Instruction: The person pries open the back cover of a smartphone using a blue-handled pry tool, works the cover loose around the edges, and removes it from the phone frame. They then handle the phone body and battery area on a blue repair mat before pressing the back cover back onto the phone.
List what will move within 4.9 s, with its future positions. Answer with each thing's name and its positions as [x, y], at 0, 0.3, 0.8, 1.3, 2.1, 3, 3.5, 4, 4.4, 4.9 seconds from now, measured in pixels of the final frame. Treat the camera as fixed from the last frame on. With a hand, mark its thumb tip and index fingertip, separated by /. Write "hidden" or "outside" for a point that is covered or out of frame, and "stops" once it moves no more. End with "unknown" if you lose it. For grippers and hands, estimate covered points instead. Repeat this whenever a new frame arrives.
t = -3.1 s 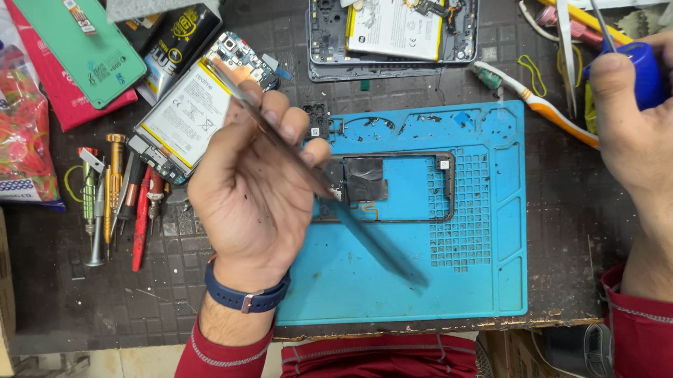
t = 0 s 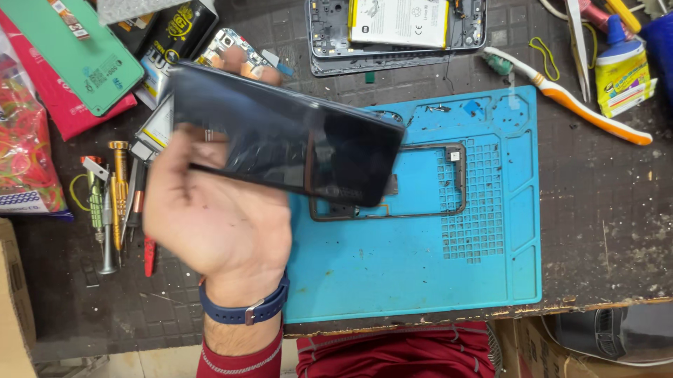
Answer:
glossy black phone back cover: [286, 134] [244, 117] [365, 121] [417, 106] [576, 31] [538, 34] [534, 32] [531, 31] [523, 31] [478, 50]
camera lens cover module: [329, 115] [329, 115] [329, 115] [329, 115] [329, 115] [320, 126] [315, 125] [315, 125] [312, 123] [303, 154]
left hand: [182, 132]/[210, 60] [149, 147]/[170, 84] [261, 128]/[312, 99] [246, 129]/[300, 70] [334, 123]/[306, 80] [331, 125]/[318, 114] [333, 121]/[326, 108] [334, 123]/[323, 109] [328, 122]/[322, 99] [279, 129]/[307, 129]

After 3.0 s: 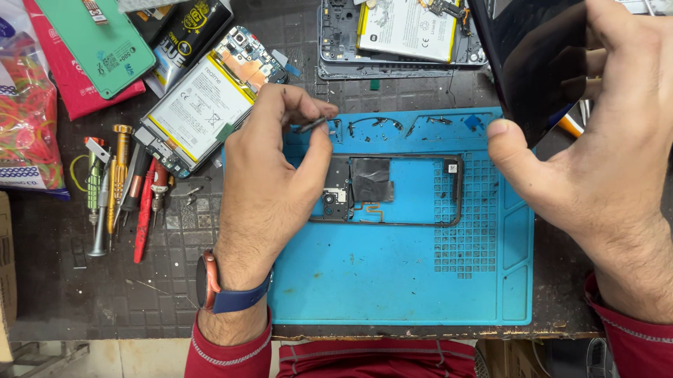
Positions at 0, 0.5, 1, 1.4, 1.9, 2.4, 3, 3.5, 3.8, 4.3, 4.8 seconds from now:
glossy black phone back cover: [531, 53] [527, 50] [525, 49] [517, 49] [472, 63] [381, 166] [374, 166] [418, 225] [427, 228] [457, 197] [451, 207]
camera lens cover module: [310, 125] [306, 125] [306, 125] [304, 122] [287, 149] [303, 136] [320, 146] [398, 205] [407, 207] [438, 179] [433, 178]
left hand: [321, 125]/[309, 113] [324, 122]/[319, 109] [325, 124]/[316, 110] [319, 122]/[315, 100] [265, 122]/[294, 125] [244, 115]/[318, 77] [289, 120]/[338, 53] [374, 178]/[426, 118] [385, 191]/[443, 128] [403, 175]/[413, 150] [402, 172]/[413, 150]
right hand: [507, 119]/[589, 25] [506, 115]/[593, 18] [506, 117]/[592, 16] [503, 119]/[585, 21] [461, 149]/[543, 35] [393, 235]/[437, 137] [381, 240]/[431, 147] [429, 223]/[430, 181] [430, 220]/[426, 174] [458, 190]/[475, 161] [466, 180]/[457, 170]

